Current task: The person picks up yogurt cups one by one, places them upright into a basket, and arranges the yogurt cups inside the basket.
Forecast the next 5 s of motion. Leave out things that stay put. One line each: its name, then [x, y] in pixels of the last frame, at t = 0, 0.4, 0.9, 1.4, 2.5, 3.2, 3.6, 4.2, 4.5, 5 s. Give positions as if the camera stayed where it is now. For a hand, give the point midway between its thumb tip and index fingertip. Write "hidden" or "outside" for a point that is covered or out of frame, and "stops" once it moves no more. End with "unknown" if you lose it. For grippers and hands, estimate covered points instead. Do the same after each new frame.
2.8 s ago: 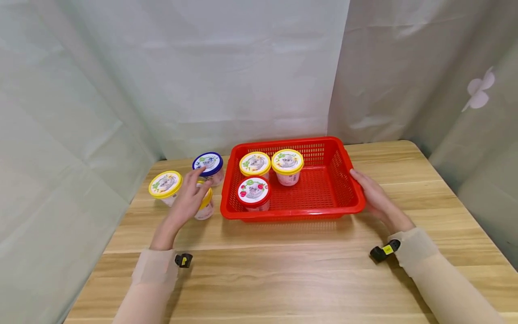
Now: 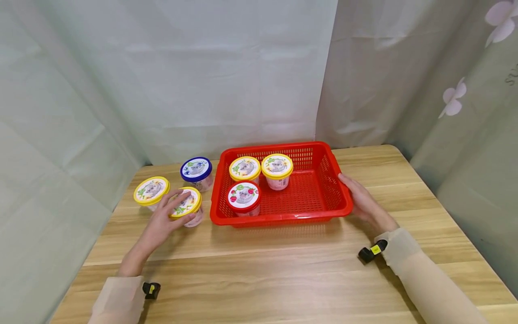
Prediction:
yogurt cup with yellow lid: [187, 206] [187, 206] [186, 202] [187, 194] [194, 176] [201, 171] [208, 167] [220, 164] [225, 165] [237, 165]
left hand: [183, 206] [183, 203] [182, 199] [183, 192] [189, 174] [195, 169] [203, 165] [214, 163] [220, 163] [231, 162]

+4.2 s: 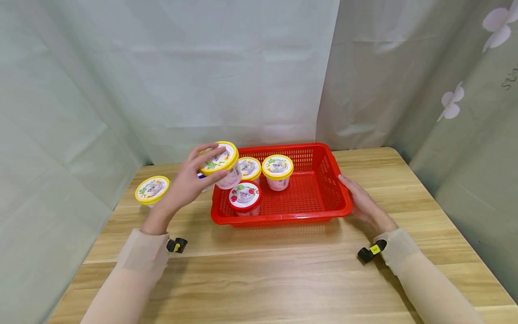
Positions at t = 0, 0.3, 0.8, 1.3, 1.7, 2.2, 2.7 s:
yogurt cup with yellow lid: [222, 164] [227, 164] [238, 164] [245, 164] [252, 161] [258, 161] [268, 165]
left hand: [216, 162] [222, 162] [233, 161] [241, 161] [248, 158] [256, 158] [265, 162]

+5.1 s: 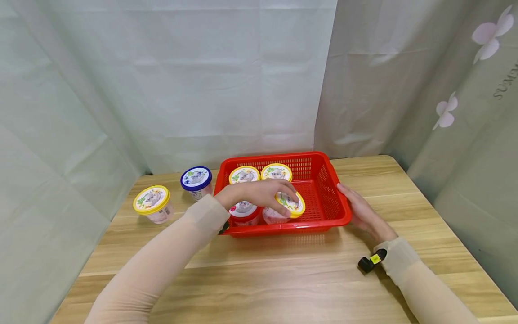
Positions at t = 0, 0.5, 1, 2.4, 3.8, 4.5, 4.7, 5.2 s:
left hand: [285, 211] [287, 216] [285, 217] [271, 210] [265, 194] [237, 173] [228, 171] [213, 170]

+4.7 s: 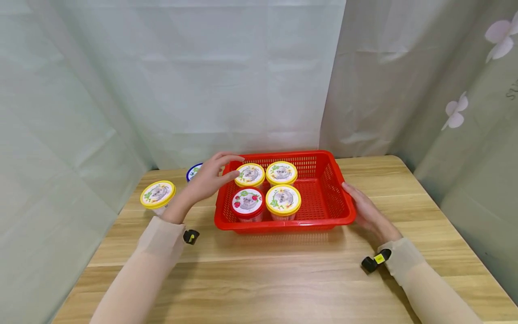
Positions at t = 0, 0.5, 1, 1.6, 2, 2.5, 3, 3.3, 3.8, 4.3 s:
left hand: [233, 169] [219, 167] [208, 168] [202, 167] [202, 168] [201, 168] stops

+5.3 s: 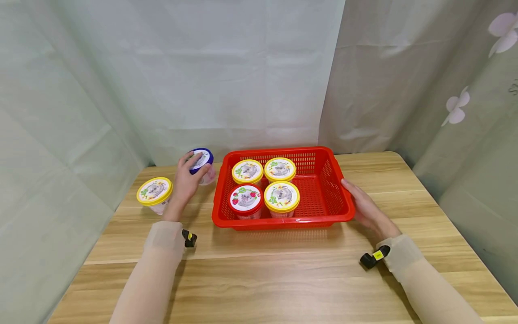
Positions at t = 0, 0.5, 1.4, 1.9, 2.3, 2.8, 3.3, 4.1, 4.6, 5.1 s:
yogurt cup with blue lid: [202, 167] [201, 156] [210, 140] [220, 138] [227, 139] [235, 139] [243, 137] [256, 140] [262, 141] [267, 142]
left hand: [196, 159] [194, 150] [206, 135] [214, 133] [220, 132] [228, 132] [238, 131] [251, 134] [257, 137] [263, 136]

